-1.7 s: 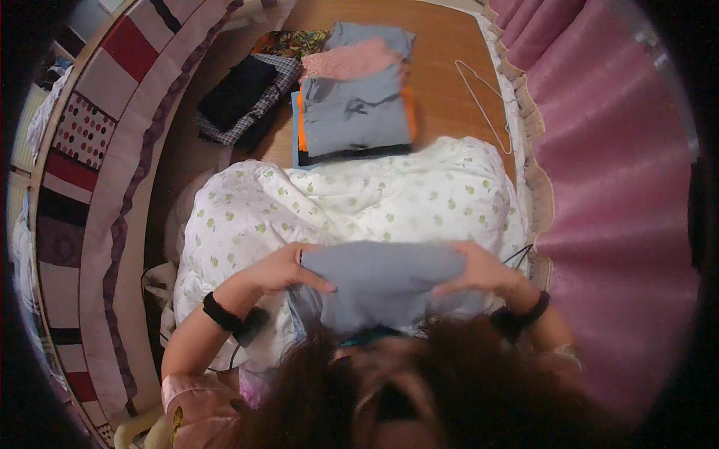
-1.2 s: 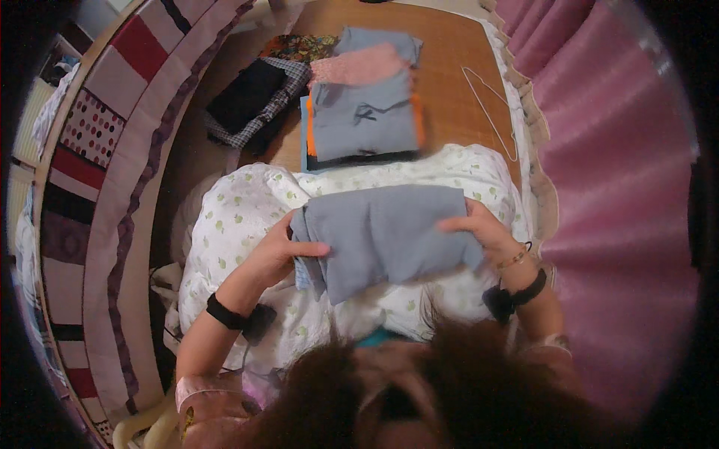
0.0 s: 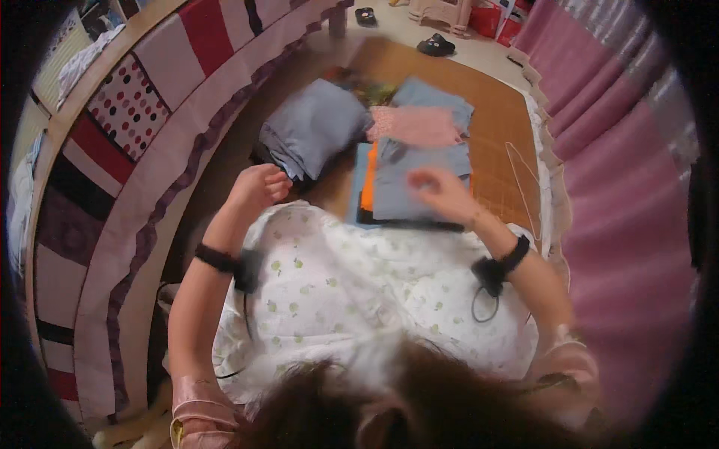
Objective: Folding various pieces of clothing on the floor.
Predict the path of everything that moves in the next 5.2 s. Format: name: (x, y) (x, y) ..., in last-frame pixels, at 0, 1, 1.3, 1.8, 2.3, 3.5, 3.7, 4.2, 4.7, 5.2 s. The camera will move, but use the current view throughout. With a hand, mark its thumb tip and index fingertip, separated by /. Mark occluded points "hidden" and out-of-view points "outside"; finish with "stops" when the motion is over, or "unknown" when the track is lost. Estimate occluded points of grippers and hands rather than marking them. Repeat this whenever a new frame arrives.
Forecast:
left hand: (274, 162)/(276, 163) (508, 426)/(516, 402) (498, 424)/(508, 399) (489, 424)/(501, 400) (453, 294)/(447, 264) (382, 217)/(383, 224) (395, 173)/(400, 180) (383, 185)/(369, 186) (416, 199)/(416, 166) (410, 179)/(409, 151)

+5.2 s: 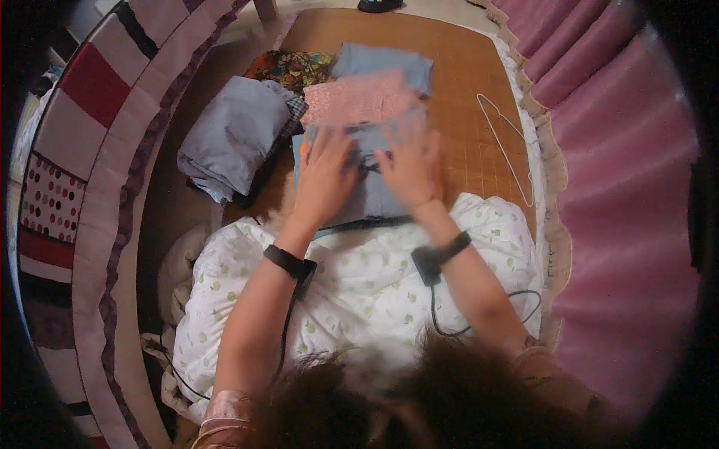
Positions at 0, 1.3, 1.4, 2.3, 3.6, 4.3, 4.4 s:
left hand: (352, 169)/(343, 136) (328, 158)/(318, 154) (325, 156)/(319, 142) (333, 158)/(316, 143) (361, 191)/(356, 154) (358, 191)/(338, 158) (358, 191)/(338, 158)
right hand: (383, 147)/(395, 115) (414, 138)/(427, 128) (419, 137)/(433, 122) (407, 154)/(419, 130) (371, 180)/(370, 148) (373, 172)/(382, 141) (376, 170)/(387, 139)

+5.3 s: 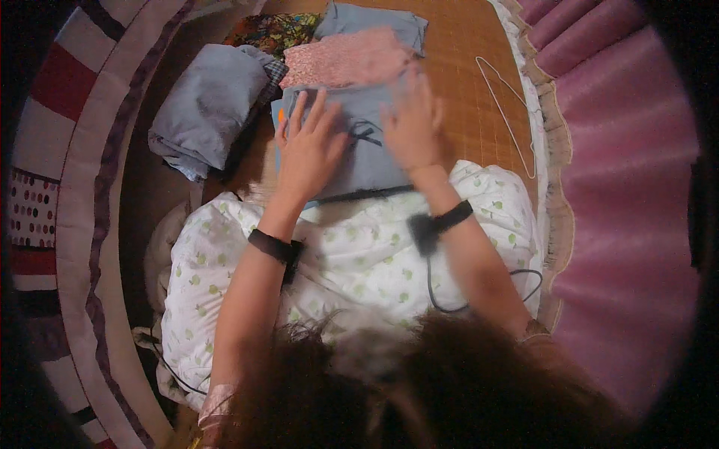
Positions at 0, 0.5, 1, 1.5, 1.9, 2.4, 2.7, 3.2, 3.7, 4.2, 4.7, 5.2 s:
gray-blue shirt with plaid collar: (210, 107) (210, 107) (210, 107) (210, 107) (210, 107) (210, 107) (210, 107) (210, 107) (214, 105) (213, 76) (368, 157) (374, 161)
left hand: (340, 132)/(337, 99) (304, 123)/(276, 116) (353, 184)/(351, 132) (359, 191)/(354, 135) (359, 183)/(351, 135) (366, 168)/(343, 123) (323, 145)/(283, 140) (271, 121)/(237, 117) (185, 116)/(158, 129) (193, 72)/(181, 59) (367, 207)/(358, 180) (217, 150)/(237, 137)
right hand: (385, 102)/(397, 71) (419, 99)/(437, 92) (352, 157)/(357, 122) (366, 182)/(354, 135) (384, 186)/(375, 131) (399, 121)/(422, 107) (397, 125)/(424, 122) (396, 128)/(429, 121) (394, 128)/(427, 120) (426, 102)/(424, 96) (407, 109)/(392, 116) (508, 128)/(512, 109)

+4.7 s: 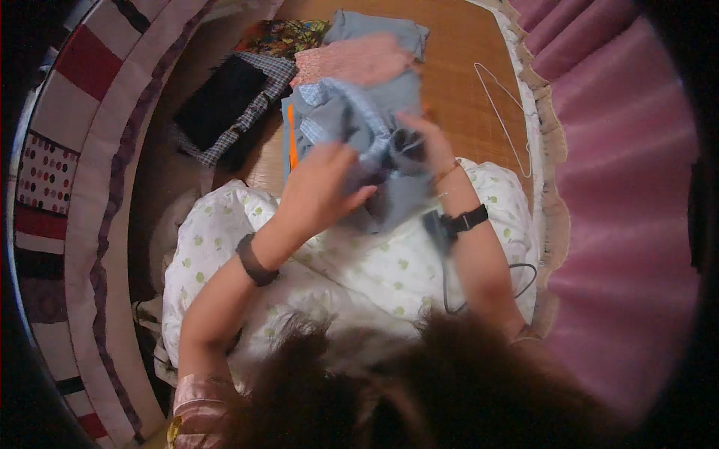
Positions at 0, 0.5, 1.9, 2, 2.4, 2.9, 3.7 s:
gray-blue shirt with plaid collar: (368, 152) (374, 155) (427, 240) (425, 360) (364, 210) (358, 185) (355, 189)
left hand: (367, 197)/(359, 171) (230, 138)/(249, 128) (71, 41)/(114, 17) (31, 271)/(55, 91) unknown
right hand: (406, 108)/(391, 115) (499, 126)/(503, 108) (666, 202)/(683, 133) unknown

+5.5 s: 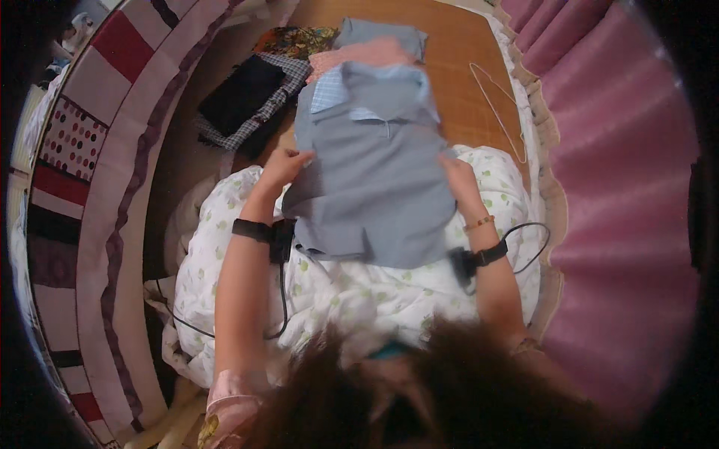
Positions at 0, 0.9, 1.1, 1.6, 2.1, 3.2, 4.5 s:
gray-blue shirt with plaid collar: (371, 174) (371, 169) (374, 175) (380, 173) (365, 174) (367, 160) (361, 150)
left hand: (313, 152)/(305, 162) (261, 133)/(265, 138) (300, 193)/(285, 194) (310, 134)/(300, 149) (257, 123)/(259, 120) (228, 105)/(233, 105) (265, 76)/(243, 70)
right hand: (439, 153)/(442, 166) (464, 151)/(460, 149) (454, 148)/(444, 150) (454, 144)/(455, 134) (457, 148)/(463, 129) (492, 126)/(497, 126) (420, 49)/(431, 28)

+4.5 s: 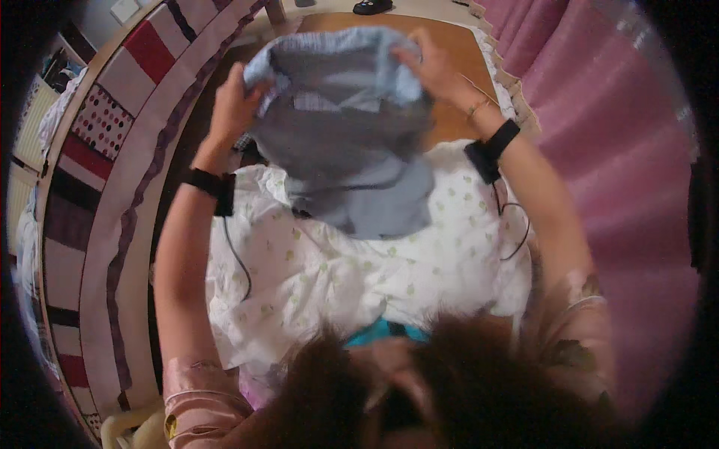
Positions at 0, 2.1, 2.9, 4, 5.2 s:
gray-blue shirt with plaid collar: (348, 140) (304, 199) (337, 237) (355, 228) (314, 317)
gray-blue pants with dark bow: hidden hidden (345, 114) (358, 91) (350, 183)
right hand: (393, 52)/(404, 35) outside/(503, 12) (384, 115)/(381, 102) (376, 70)/(378, 58) (458, 96)/(420, 92)

